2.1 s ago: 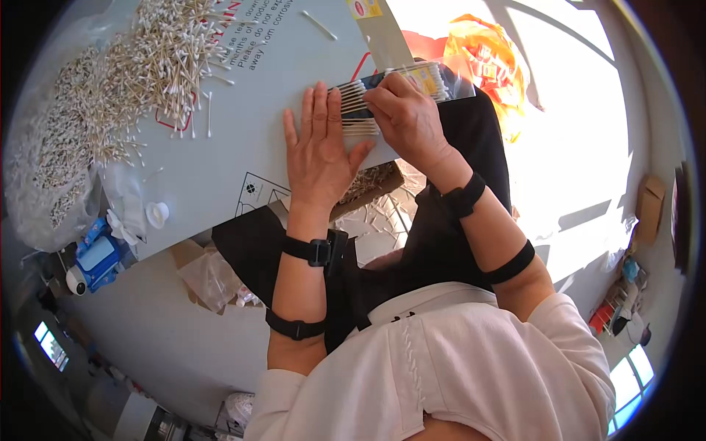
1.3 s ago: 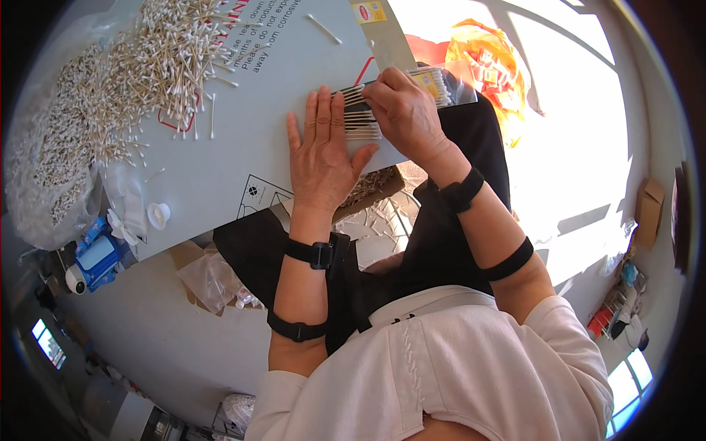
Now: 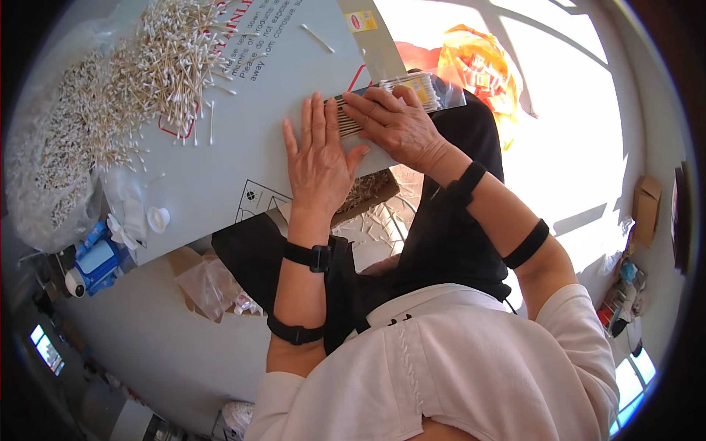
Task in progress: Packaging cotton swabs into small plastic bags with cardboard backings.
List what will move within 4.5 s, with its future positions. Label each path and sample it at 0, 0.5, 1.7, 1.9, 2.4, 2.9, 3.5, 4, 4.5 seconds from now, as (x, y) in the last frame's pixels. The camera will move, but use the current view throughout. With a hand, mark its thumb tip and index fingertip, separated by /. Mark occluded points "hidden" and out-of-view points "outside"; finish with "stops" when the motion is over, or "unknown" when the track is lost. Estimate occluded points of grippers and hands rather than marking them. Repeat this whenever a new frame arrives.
bunch of cotton swabs: (349, 117) (347, 112) (382, 105) (377, 105) (377, 105) (380, 104) (382, 101) (382, 104) (394, 96)
right hand: (368, 134)/(351, 110) (375, 165)/(359, 115) (434, 77)/(435, 61) (428, 80)/(430, 64) (431, 74)/(426, 67) (428, 74)/(424, 68) (438, 76)/(432, 68) (434, 71)/(425, 61) (428, 74)/(421, 62)

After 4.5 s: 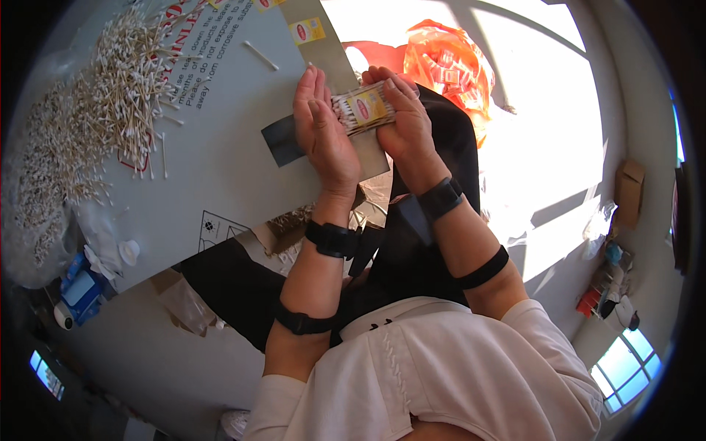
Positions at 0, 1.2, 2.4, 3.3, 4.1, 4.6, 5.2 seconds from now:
small clear plastic bag with yellow label: (367, 107) (379, 104) (382, 103) (371, 108) stops
bunch of cotton swabs: (343, 115) (361, 110) (364, 109) (350, 114) stops
left hand: (311, 100)/(310, 70) (387, 173)/(337, 129) (390, 143)/(330, 101) (383, 150)/(330, 107) (382, 160)/(339, 117) (386, 164)/(345, 124) (383, 151)/(330, 106)
right hand: (387, 81)/(379, 68) (393, 87)/(383, 72) (399, 82)/(388, 70) (390, 103)/(380, 75) (379, 81)/(370, 89) (388, 81)/(379, 84) (409, 82)/(372, 85)

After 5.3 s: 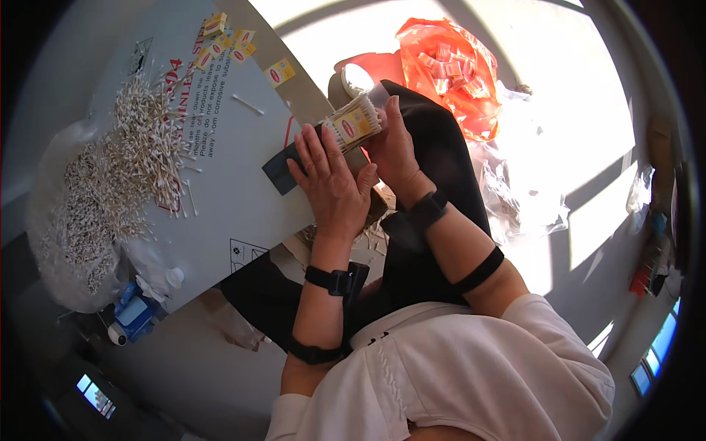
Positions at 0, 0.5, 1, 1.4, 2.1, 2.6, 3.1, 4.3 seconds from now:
small clear plastic bag with yellow label: (353, 125) (357, 114) (349, 122) (347, 123) (351, 120) (338, 131) (336, 130) (360, 120)
bunch of cotton swabs: (338, 132) (355, 116) (349, 122) (347, 123) (353, 120) (342, 128) (340, 122) (363, 117)
left hand: (376, 163)/(321, 129) (366, 159)/(320, 123) (362, 156)/(313, 123) (362, 154)/(315, 123) (351, 129)/(347, 113) (339, 152)/(341, 128) (340, 161)/(340, 136) (345, 125)/(339, 101)
right hand: (395, 97)/(360, 103) (343, 131)/(343, 126) (367, 84)/(341, 89) (355, 88)/(333, 93) (342, 130)/(348, 138) (337, 158)/(350, 146) (351, 146)/(364, 145) (363, 114)/(364, 124)

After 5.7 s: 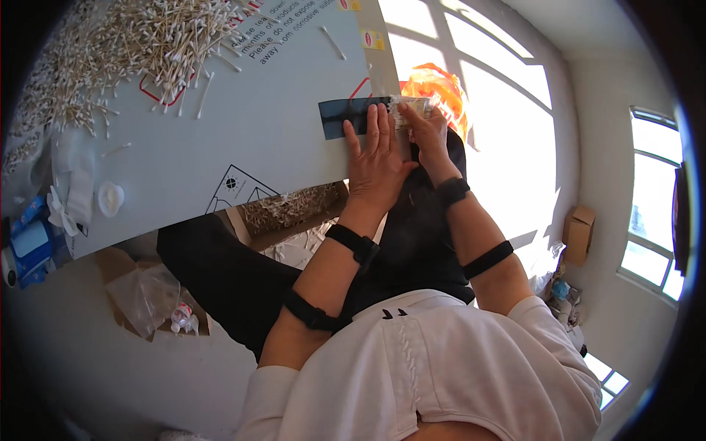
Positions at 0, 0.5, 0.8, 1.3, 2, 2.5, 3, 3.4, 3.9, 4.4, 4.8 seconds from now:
bunch of cotton swabs: (398, 112) (400, 113) (403, 112) (412, 105) stops
bunch of cotton swabs: hidden hidden hidden hidden (271, 102) (279, 115) (297, 118) (289, 125) (301, 103) (291, 106) (273, 108)
right hand: (401, 103)/(407, 110) (424, 98)/(418, 110) (408, 108)/(410, 99) (304, 129)/(304, 120) (304, 132)/(310, 123) (283, 104)/(288, 103) (327, 125)/(328, 108) (314, 126)/(320, 115) (325, 106)/(329, 102) (303, 92)/(305, 91) (286, 98)/(293, 89)

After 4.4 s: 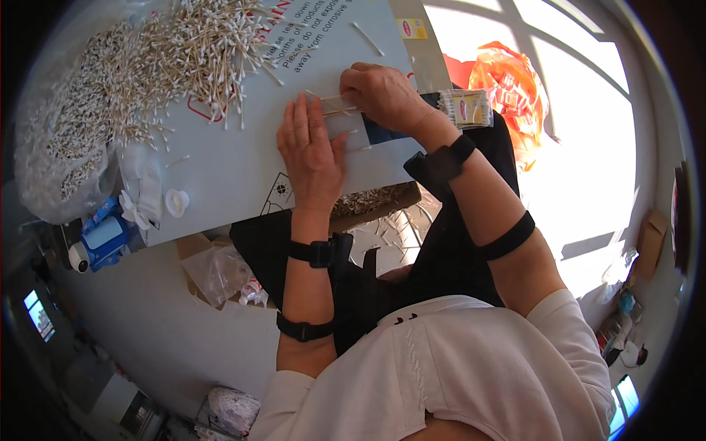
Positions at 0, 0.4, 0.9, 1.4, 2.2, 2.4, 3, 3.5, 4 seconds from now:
bunch of cotton swabs: (338, 108) (320, 112) (337, 109) (331, 107) (338, 100) (342, 103) (351, 128) stops
left hand: (340, 135)/(318, 98) (324, 121)/(309, 107) (320, 128)/(316, 124) (321, 128)/(314, 116) (322, 108)/(320, 103) (324, 110)/(322, 105) (358, 133)/(323, 93) (298, 92)/(279, 85) (313, 111)/(307, 109)
right hand: (347, 93)/(350, 91) (330, 101)/(336, 91) (371, 105)/(374, 97) (428, 152)/(432, 152) (374, 119)/(390, 113) (373, 44)/(382, 38) (358, 106)/(350, 103) (393, 96)/(387, 80) (377, 107)/(379, 89)

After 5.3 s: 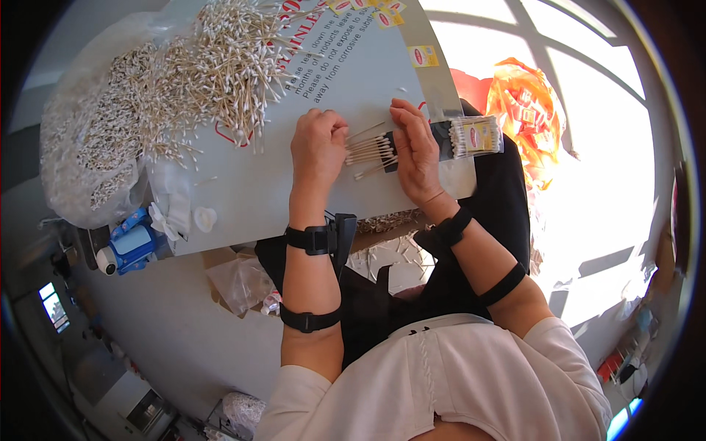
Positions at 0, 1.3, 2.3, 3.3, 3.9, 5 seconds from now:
bunch of cotton swabs: (370, 149) (365, 152) (366, 151) (368, 151) (372, 150) (383, 144)
left hand: (339, 132)/(338, 130) (291, 90)/(280, 73) (317, 172)/(313, 170) (336, 128)/(330, 128) (335, 116)/(335, 115) (353, 124)/(346, 102)

